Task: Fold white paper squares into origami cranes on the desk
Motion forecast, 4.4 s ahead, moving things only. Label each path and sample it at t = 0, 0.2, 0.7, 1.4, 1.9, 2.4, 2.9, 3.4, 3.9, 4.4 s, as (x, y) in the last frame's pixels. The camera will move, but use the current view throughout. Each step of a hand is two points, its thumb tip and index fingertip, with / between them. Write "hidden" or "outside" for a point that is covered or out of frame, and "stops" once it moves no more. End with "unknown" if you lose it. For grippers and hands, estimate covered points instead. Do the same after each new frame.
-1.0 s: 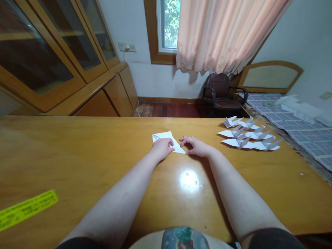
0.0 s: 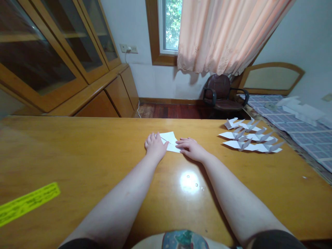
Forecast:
partly folded white origami paper: (169, 142) (168, 142) (170, 142) (168, 142) (168, 143) (170, 143) (171, 145) (184, 141) (183, 143) (183, 146)
left hand: (168, 142)/(159, 133) (165, 140)/(156, 131) (171, 143)/(173, 135) (162, 139)/(155, 132) (161, 137)/(158, 136) (164, 141)/(160, 137) (164, 139)/(163, 140) (178, 148)/(182, 148) (185, 165)/(190, 153) (183, 159)/(186, 150)
right hand: (181, 152)/(176, 147) (181, 152)/(175, 149) (180, 152)/(175, 149) (179, 153)/(175, 149) (180, 154)/(176, 150) (181, 150)/(180, 145) (181, 150)/(179, 146) (189, 134)/(184, 138) (186, 142)/(186, 138) (185, 143)/(182, 141)

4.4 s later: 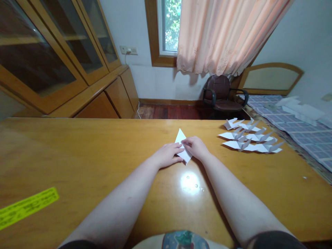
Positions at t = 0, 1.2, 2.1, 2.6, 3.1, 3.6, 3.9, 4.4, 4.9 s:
partly folded white origami paper: (183, 147) (177, 147) (184, 149) (182, 145) (178, 143) stops
left hand: (183, 160)/(186, 151) (168, 147)/(174, 141) unknown
right hand: (184, 144)/(181, 142) (179, 156)/(177, 144) (187, 142)/(186, 140) (190, 140)/(192, 141) (184, 145)/(185, 150) (176, 157)/(175, 148) (179, 151)/(176, 150) (181, 146)/(184, 150) (181, 148)/(182, 144)

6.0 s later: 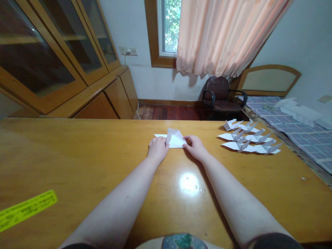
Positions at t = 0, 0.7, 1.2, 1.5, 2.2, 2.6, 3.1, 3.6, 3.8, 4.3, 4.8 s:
partly folded white origami paper: (173, 140) (174, 140) (180, 147) (182, 149) (180, 148) (178, 148) (176, 148) (172, 154) (172, 154) (170, 155) (169, 153)
left hand: (168, 144)/(167, 144) (169, 145)/(169, 142) (175, 151)/(177, 147) (177, 154)/(178, 149) (176, 151)/(177, 143) (174, 150)/(173, 135) (174, 146)/(168, 130) (175, 147)/(174, 146) (176, 146)/(175, 146) (174, 143)/(175, 141) (171, 140)/(169, 134)
right hand: (184, 145)/(183, 139) (185, 143)/(184, 141) (184, 146)/(185, 137) (186, 144)/(187, 144) (183, 142)/(186, 147) (182, 143)/(184, 150) (180, 147)/(181, 146) (177, 153)/(178, 151) (176, 154)/(178, 152) stops

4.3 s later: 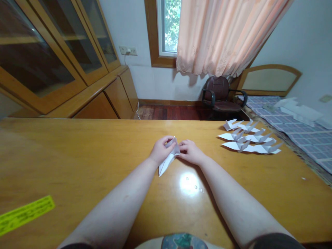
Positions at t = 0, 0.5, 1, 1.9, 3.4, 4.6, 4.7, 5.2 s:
partly folded white origami paper: (170, 155) (169, 153) (170, 154) (174, 153) (173, 153) (174, 150) (175, 150) (177, 144)
left hand: (174, 143)/(175, 141) (171, 140)/(169, 134) (173, 143)/(169, 132) (170, 147)/(172, 133) (173, 148)/(169, 137) (170, 146)/(169, 138) (170, 147)/(169, 141) (175, 149)/(177, 142)
right hand: (175, 155)/(176, 154) (176, 153)/(176, 154) (176, 151)/(176, 153) (178, 150)/(177, 146) (174, 155)/(175, 142) (178, 150)/(175, 150) (176, 154)/(174, 149) (183, 146)/(179, 147)

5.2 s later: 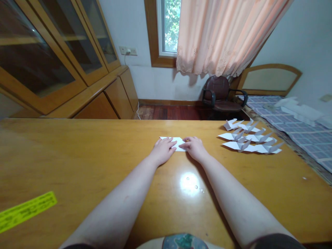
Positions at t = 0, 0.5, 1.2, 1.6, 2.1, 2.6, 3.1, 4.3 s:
left hand: (175, 149)/(177, 142) (175, 150)/(177, 146) (173, 146)/(174, 147) (172, 147)/(173, 148) (175, 148)/(177, 150) (175, 147)/(174, 150) (174, 147)/(172, 150) (173, 148)/(175, 148)
right hand: (183, 146)/(179, 147) (178, 153)/(178, 146) (183, 147)/(182, 148) (183, 148)/(182, 149) (179, 148)/(180, 151) (180, 147)/(181, 150) (181, 147)/(183, 149) (184, 150)/(180, 142)

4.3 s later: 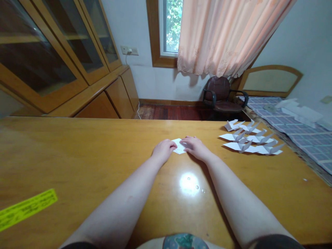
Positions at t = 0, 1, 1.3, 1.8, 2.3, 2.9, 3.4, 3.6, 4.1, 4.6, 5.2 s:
right hand: (184, 150)/(181, 142) (185, 150)/(178, 147) (181, 152)/(179, 146) (181, 151)/(181, 145) (182, 147)/(183, 150) (182, 147)/(186, 149) (181, 147)/(183, 148) (178, 148)/(182, 149) (180, 148)/(182, 150) (180, 148)/(183, 149) (184, 148)/(181, 143)

